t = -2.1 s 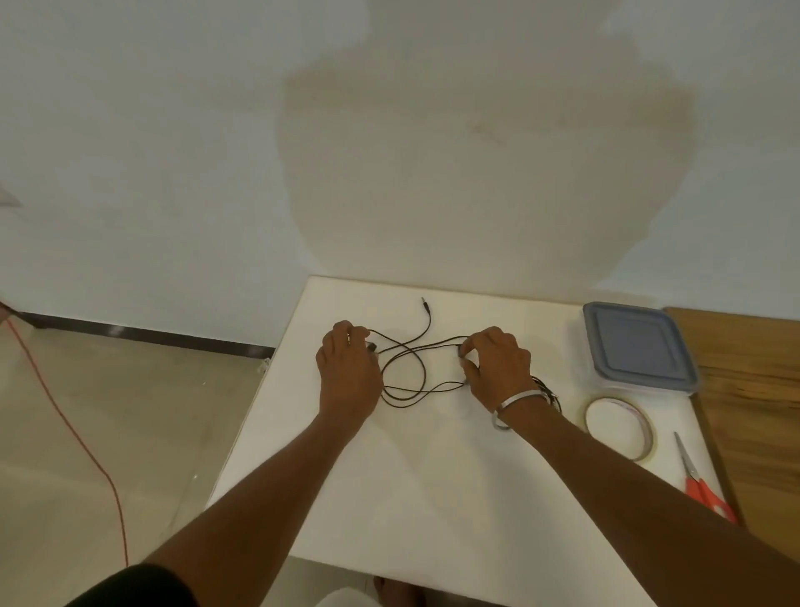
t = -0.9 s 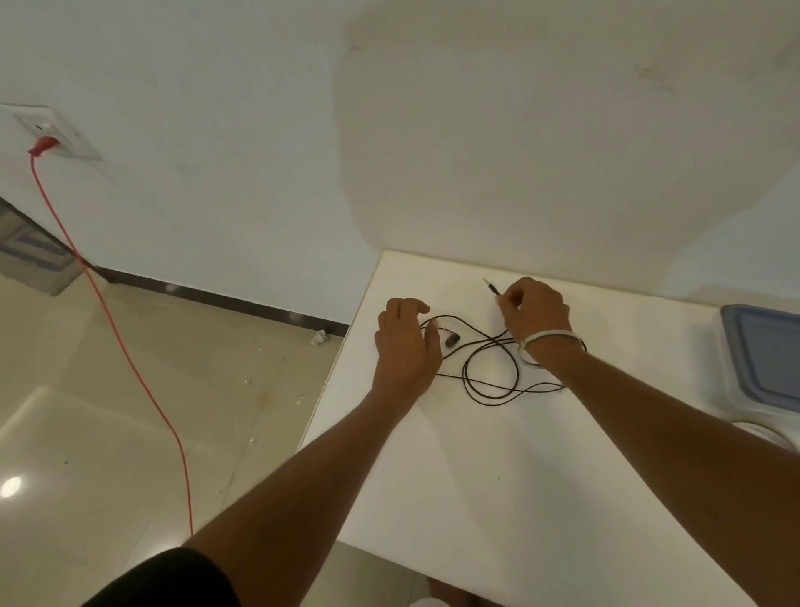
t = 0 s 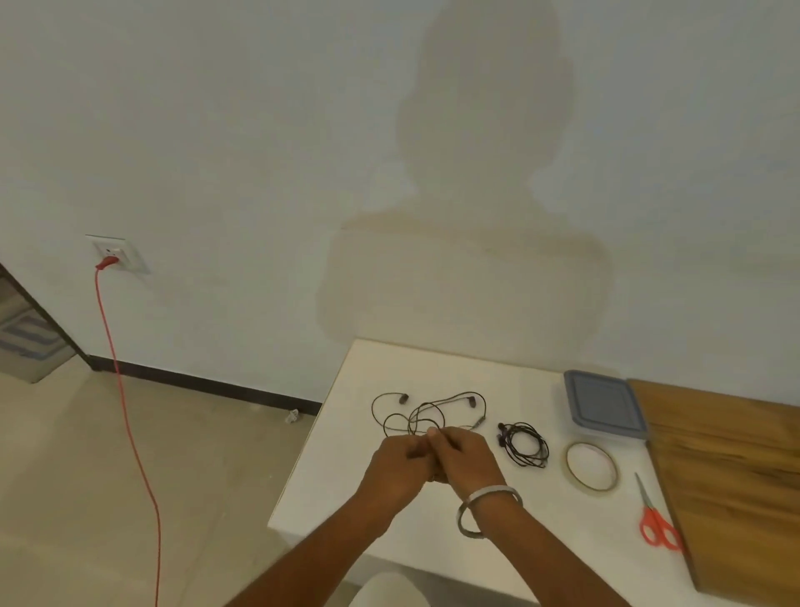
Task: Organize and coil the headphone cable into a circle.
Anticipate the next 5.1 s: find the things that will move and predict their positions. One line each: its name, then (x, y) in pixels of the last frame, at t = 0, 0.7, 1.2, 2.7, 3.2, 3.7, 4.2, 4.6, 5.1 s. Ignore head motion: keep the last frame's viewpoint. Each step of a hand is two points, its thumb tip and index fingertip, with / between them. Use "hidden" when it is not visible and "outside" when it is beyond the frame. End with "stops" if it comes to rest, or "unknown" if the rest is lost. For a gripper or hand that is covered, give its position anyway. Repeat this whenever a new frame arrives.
black wired earphones: (425, 418) (451, 442) (467, 452) (489, 447) (494, 449) (493, 456) (497, 453) (501, 468) (498, 454)
left hand: (440, 457)/(453, 464) (426, 445)/(430, 460) (478, 444)/(480, 464) (479, 436)/(476, 459) (481, 439)/(478, 460) (492, 445)/(483, 464) (487, 446)/(483, 465) (496, 455)/(491, 482) (487, 446)/(477, 466)
right hand: (433, 430)/(422, 447) (532, 433)/(524, 459) (493, 451)/(478, 443) (533, 436)/(523, 442) (554, 444)/(549, 452) (495, 451)/(487, 446) (537, 448)/(530, 452) (502, 474)/(495, 449) (543, 445)/(534, 445)

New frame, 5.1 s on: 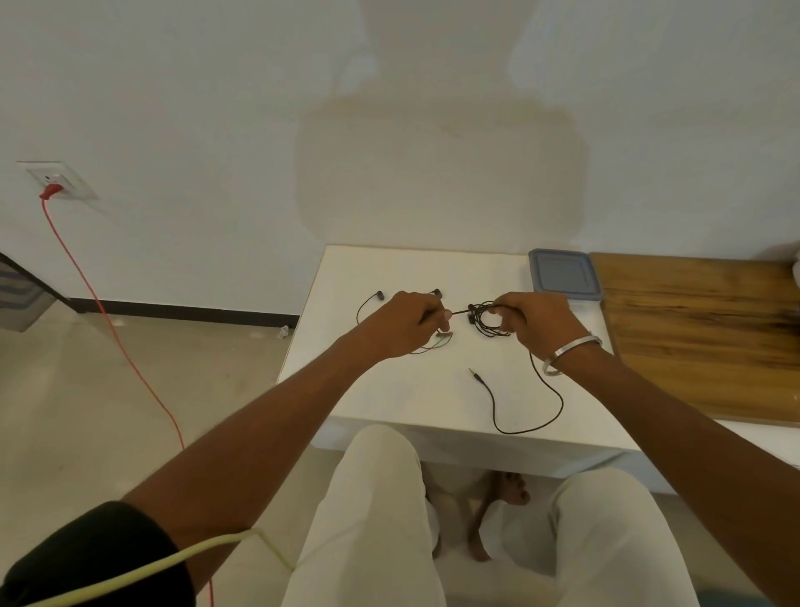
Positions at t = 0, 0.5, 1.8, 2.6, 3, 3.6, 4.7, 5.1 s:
black wired earphones: (458, 315) (459, 324) (478, 345) (471, 356) (486, 357) (497, 353) (502, 363) (489, 365)
left hand: (446, 308)/(440, 328) (458, 309)/(453, 328) (452, 303)/(443, 323) (459, 307)/(448, 329) (453, 305)/(442, 327) (442, 309)/(445, 322) (442, 308)/(441, 327) (464, 312)/(455, 328)
right hand: (499, 305)/(492, 308) (471, 334)/(464, 311) (471, 305)/(459, 306) (461, 330)/(455, 306) (493, 291)/(481, 297) (530, 311)/(521, 317) (513, 342)/(511, 341) (461, 325)/(458, 320)

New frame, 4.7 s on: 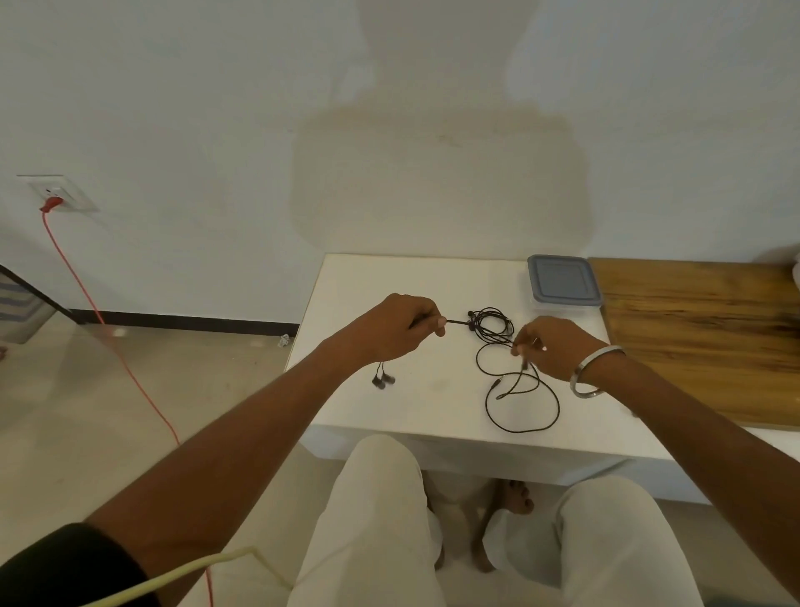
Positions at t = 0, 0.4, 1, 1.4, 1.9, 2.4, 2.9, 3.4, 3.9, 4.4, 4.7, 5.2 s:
black wired earphones: (502, 370) (490, 373) (507, 373) (500, 391) (507, 388) (506, 375) (458, 311) (428, 346) (447, 342) (453, 360) (446, 359) (442, 334)
left hand: (441, 316)/(440, 335) (463, 320)/(454, 337) (440, 320)/(437, 339) (452, 327)/(449, 346) (454, 329)/(451, 349) (446, 340)/(449, 363) (387, 248)/(396, 256) (430, 291)/(448, 304) (446, 323)/(454, 341) (449, 338)/(459, 355) (448, 335)/(456, 352) (442, 303)/(463, 306)
right hand: (513, 349)/(511, 348) (460, 334)/(457, 328) (516, 307)/(509, 319) (474, 359)/(473, 321) (481, 321)/(472, 327) (505, 316)/(501, 328) (503, 355)/(499, 372) (446, 356)/(442, 365) (452, 326)/(463, 334) (458, 325)/(466, 330) (458, 326)/(460, 331) (452, 357)/(449, 371)

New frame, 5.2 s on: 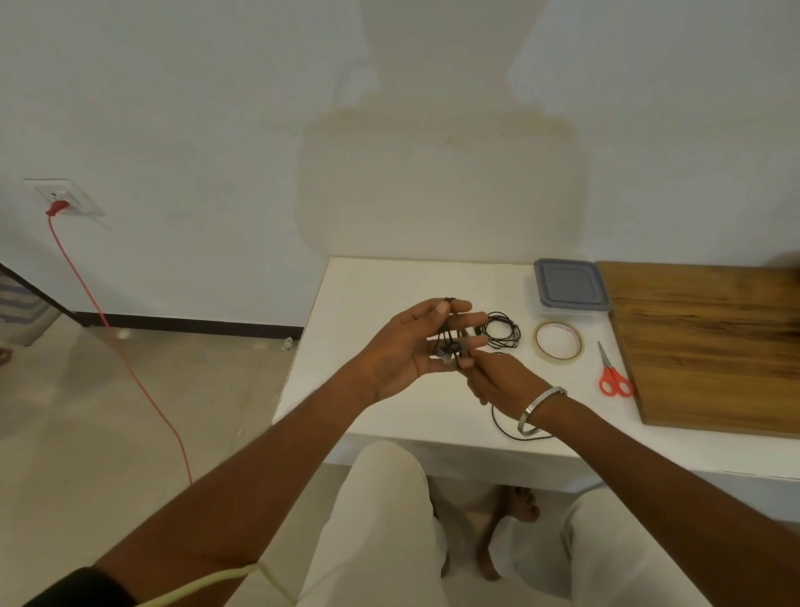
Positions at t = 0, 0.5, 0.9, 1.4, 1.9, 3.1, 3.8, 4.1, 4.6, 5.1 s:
black wired earphones: (449, 340) (436, 347) (447, 354) (451, 360) (442, 313) (454, 331) (452, 337) (452, 353) (449, 340) (442, 308)
left hand: (450, 309)/(471, 311) (443, 317)/(458, 319) (448, 335)/(466, 349) (456, 333)/(475, 351) (437, 282)/(459, 290) (450, 302)/(470, 315) (458, 346)/(468, 342) (460, 347)/(469, 362) (451, 308)/(456, 330) (431, 280)/(464, 289)
right hand: (459, 363)/(456, 377) (442, 376)/(437, 385) (459, 339)/(462, 344) (477, 321)/(470, 326) (455, 367)/(445, 378) (477, 339)/(464, 348) (472, 339)/(467, 357) (470, 327)/(471, 342) (480, 328)/(466, 334) (455, 355)/(438, 354)

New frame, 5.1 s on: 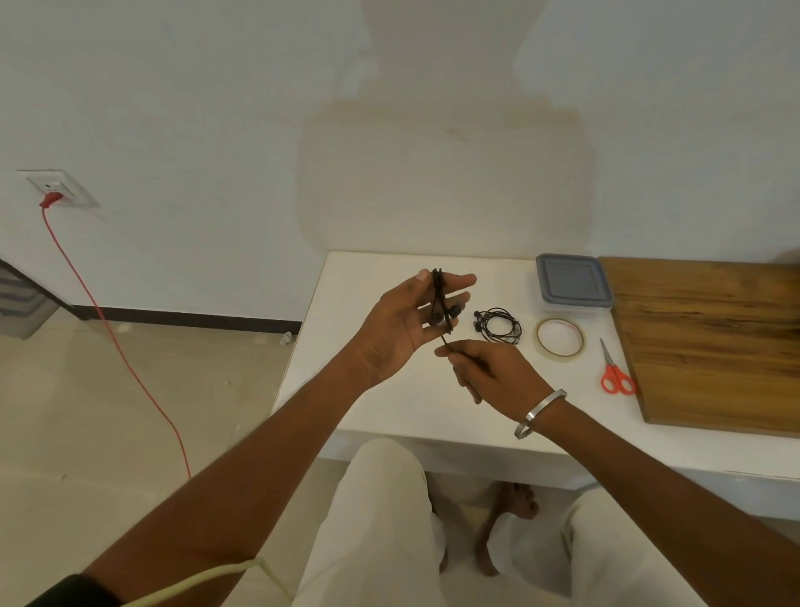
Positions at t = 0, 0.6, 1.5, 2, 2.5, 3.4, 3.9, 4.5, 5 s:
black wired earphones: (441, 304) (443, 332) (432, 386) (437, 391) (439, 387) (444, 380) (438, 377) (424, 352) (407, 340)
left hand: (430, 275)/(464, 285) (437, 337)/(469, 314) (429, 364)/(445, 382) (431, 367)/(444, 344) (438, 363)/(445, 347) (445, 343)/(446, 353) (436, 340)/(439, 349) (410, 343)/(423, 335) (394, 330)/(406, 324)
right hand: (454, 353)/(437, 352) (450, 348)/(446, 341) (450, 356)/(442, 355) (450, 356)/(445, 355) (457, 369)/(442, 358) (448, 361)/(457, 356) (445, 346)/(448, 345) (431, 326)/(436, 328) (416, 320)/(421, 320)

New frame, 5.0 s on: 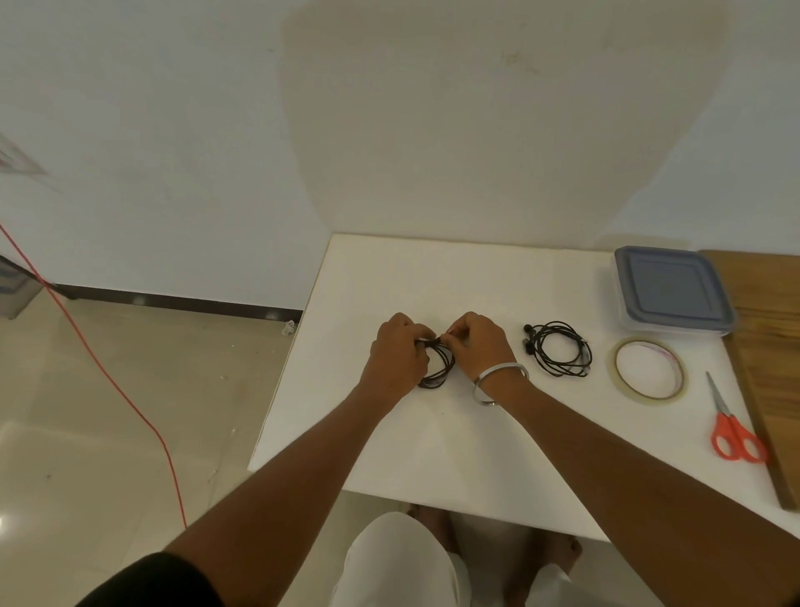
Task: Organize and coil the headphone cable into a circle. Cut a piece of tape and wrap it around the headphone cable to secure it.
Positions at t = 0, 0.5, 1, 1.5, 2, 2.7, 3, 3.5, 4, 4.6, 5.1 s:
roll of clear tape: (648, 370) (648, 370) (649, 370) (651, 369) (654, 359) (672, 375) (666, 397) (636, 419) (603, 414) (586, 413) (614, 410)
left hand: (416, 347)/(431, 337) (428, 339)/(428, 325) (516, 342)/(510, 301) (621, 390)/(636, 364) (595, 374)/(608, 340) (630, 363)/(630, 341) (634, 383)/(644, 361) (639, 392)/(648, 357) (580, 379)/(575, 381) (561, 407)/(565, 410) (585, 419)/(595, 398)
right hand: (446, 335)/(451, 334) (455, 337)/(460, 314) (614, 356)/(611, 332) (653, 394)/(656, 377) (665, 388)/(660, 380) (671, 419)/(676, 411) (658, 444)/(668, 438) (657, 452)/(659, 440) (660, 428)/(630, 410) (614, 451)/(598, 431) (634, 415)/(614, 416)

